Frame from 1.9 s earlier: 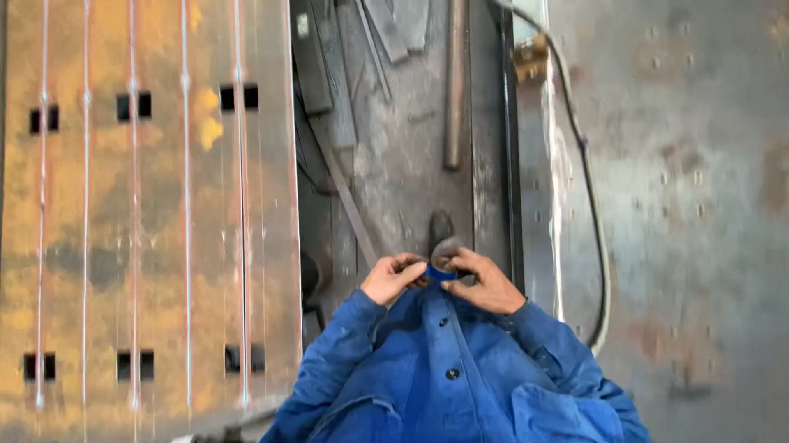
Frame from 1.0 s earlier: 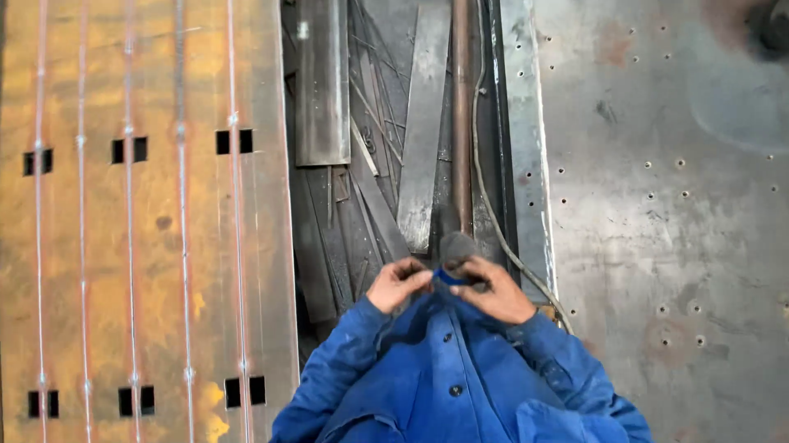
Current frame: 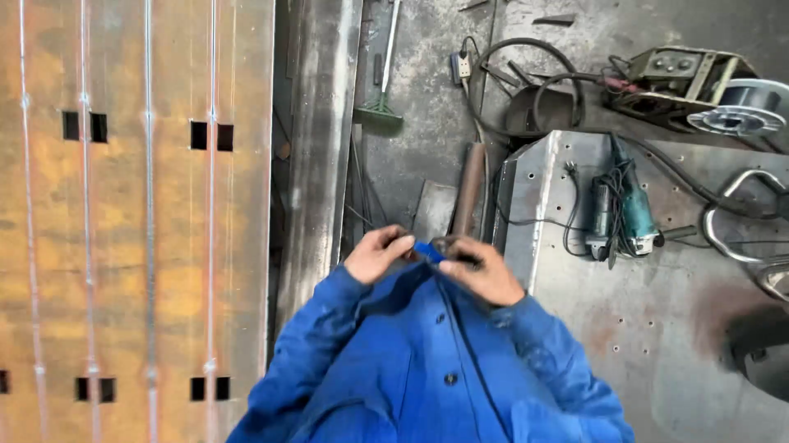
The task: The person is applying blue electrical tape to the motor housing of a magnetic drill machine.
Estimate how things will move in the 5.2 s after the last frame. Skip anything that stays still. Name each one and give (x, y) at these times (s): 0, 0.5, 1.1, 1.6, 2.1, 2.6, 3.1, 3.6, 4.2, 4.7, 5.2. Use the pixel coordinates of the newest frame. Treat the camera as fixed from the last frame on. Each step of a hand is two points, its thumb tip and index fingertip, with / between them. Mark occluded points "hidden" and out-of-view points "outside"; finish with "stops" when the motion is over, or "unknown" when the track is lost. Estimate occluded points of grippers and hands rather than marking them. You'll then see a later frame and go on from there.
blue electrical tape roll: (433, 252) outside outside outside outside outside outside outside outside outside outside
left hand: (410, 240)/(412, 248) (376, 33)/(373, 53) outside outside outside outside outside outside outside outside outside
right hand: (446, 257)/(449, 248) outside outside outside outside outside outside outside outside outside outside

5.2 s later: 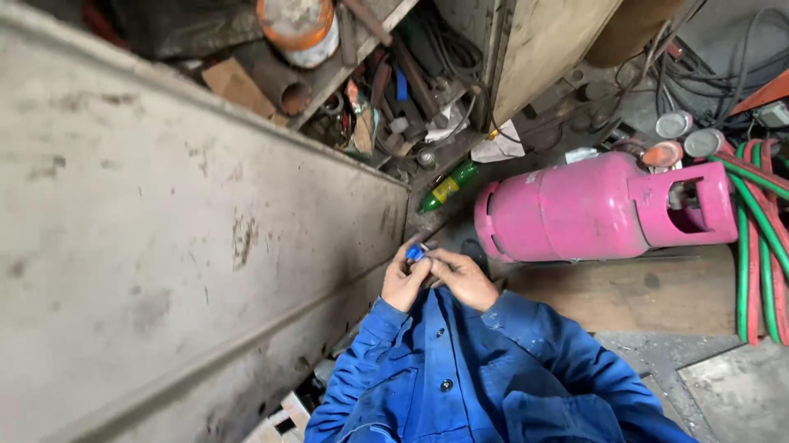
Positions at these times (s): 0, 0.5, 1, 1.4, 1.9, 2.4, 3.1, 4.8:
blue electrical tape roll: (417, 253) (387, 232) (375, 227) (364, 203) (409, 48) outside outside outside
metal cabinet door with grey-green inner face: (549, 49) (549, 49) (569, 4) (617, 10) (726, 68) outside outside outside
left hand: (426, 263)/(423, 240) (398, 239)/(391, 224) (383, 237)/(379, 215) (374, 213)/(369, 191) (435, 71)/(419, 19) outside outside outside
right hand: (433, 263)/(422, 258) (465, 126)/(475, 100) outside outside/(611, 2) outside outside outside unknown

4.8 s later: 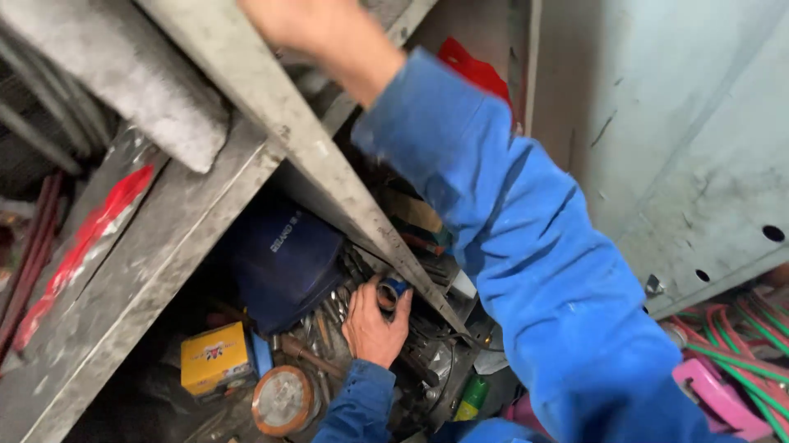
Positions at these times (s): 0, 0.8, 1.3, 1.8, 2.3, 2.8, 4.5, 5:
blue electrical tape roll: (391, 292) (393, 303) (393, 301) (390, 313) hidden hidden hidden hidden
cardboard box of abrasive discs: (417, 215) (433, 209) (462, 211) (466, 211) (458, 218) (463, 220) (440, 189) (440, 189)
left hand: (408, 293)/(381, 274) (413, 302)/(385, 284) (413, 301)/(382, 285) (405, 313)/(386, 297) (384, 355)/(368, 339) (384, 350)/(371, 335) (389, 367)/(385, 355) (389, 381)/(384, 370)
right hand: outside/(259, 5) (433, 231)/(444, 222) (476, 220)/(490, 216) (474, 231)/(534, 199) (478, 243)/(523, 203) (486, 248)/(537, 213) unknown

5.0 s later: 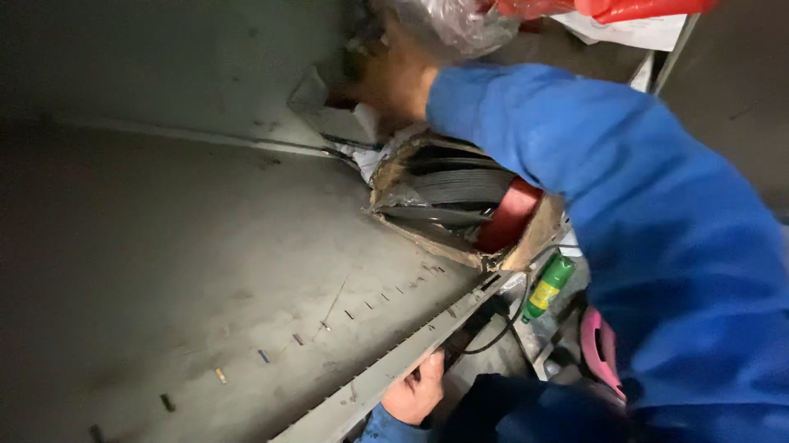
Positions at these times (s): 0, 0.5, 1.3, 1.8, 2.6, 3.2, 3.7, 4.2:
small open white carton: (333, 107) (356, 55) outside outside outside hidden hidden hidden
small flat black packet: hidden hidden hidden hidden (549, 175) outside outside outside
left hand: (437, 355)/(431, 340) (438, 354)/(435, 340) (441, 335)/(415, 319) (446, 338)/(423, 318) (427, 308)/(392, 283) unknown
right hand: (348, 93)/(339, 56) (414, 44)/(412, 37) (323, 30)/(321, 17) (217, 8)/outside (584, 185)/(586, 167) outside outside outside

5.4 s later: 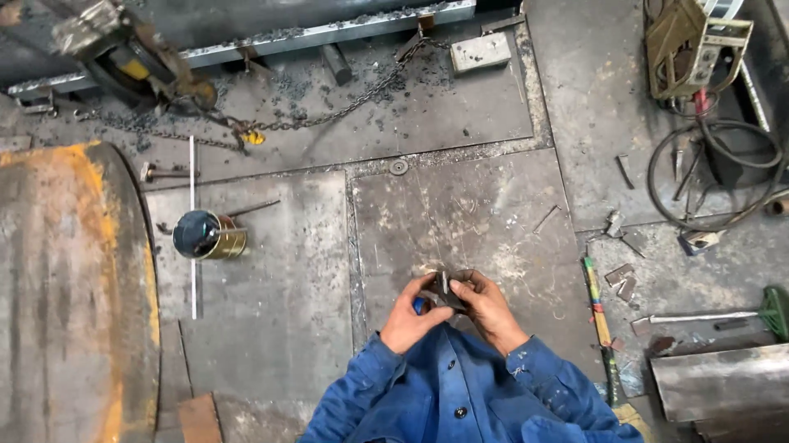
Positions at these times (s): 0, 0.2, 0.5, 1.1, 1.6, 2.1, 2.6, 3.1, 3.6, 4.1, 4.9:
blue electrical tape roll: (422, 304) (424, 211) (410, 91) outside outside outside outside outside outside outside outside
small flat black packet: (445, 289) (445, 204) (429, 80) outside outside outside outside outside outside outside hidden
left hand: (448, 313)/(437, 275) (452, 222)/(438, 194) (437, 87)/(418, 73) outside outside outside outside outside outside outside outside
right hand: (455, 283)/(449, 278) (454, 208)/(449, 207) (448, 82)/(442, 87) outside outside outside outside outside outside outside outside

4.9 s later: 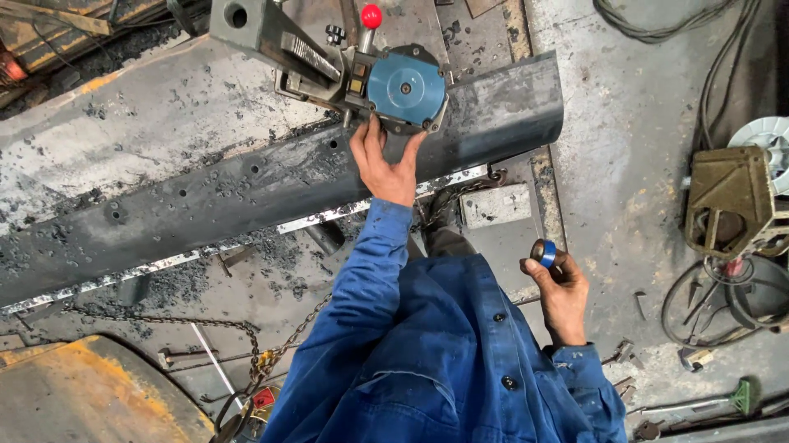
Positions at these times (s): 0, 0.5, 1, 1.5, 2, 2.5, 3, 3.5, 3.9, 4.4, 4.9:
blue electrical tape roll: (544, 253) (545, 241) (548, 232) (512, 220) (465, 167) (437, 129) (431, 133) (429, 135) (432, 135) (445, 137) (446, 145)
left hand: (421, 133)/(376, 113) (421, 136)/(374, 118) (423, 133)/(373, 70) (409, 142)/(415, 38) (396, 143)/(415, 37) (395, 135)/(415, 37) (386, 137)/(408, 31) (390, 143)/(393, 33) (397, 136)/(355, 66) (404, 135)/(392, 128) (408, 133)/(400, 122)
right hand: (530, 264)/(537, 254) (532, 254)/(539, 246) (536, 243)/(546, 239) (497, 232)/(509, 230) (446, 176)/(452, 175) (415, 131)/(437, 132) (405, 132)/(431, 130) (411, 132)/(430, 128) (415, 132)/(433, 129) (422, 136)/(435, 129) (428, 139)/(437, 139)

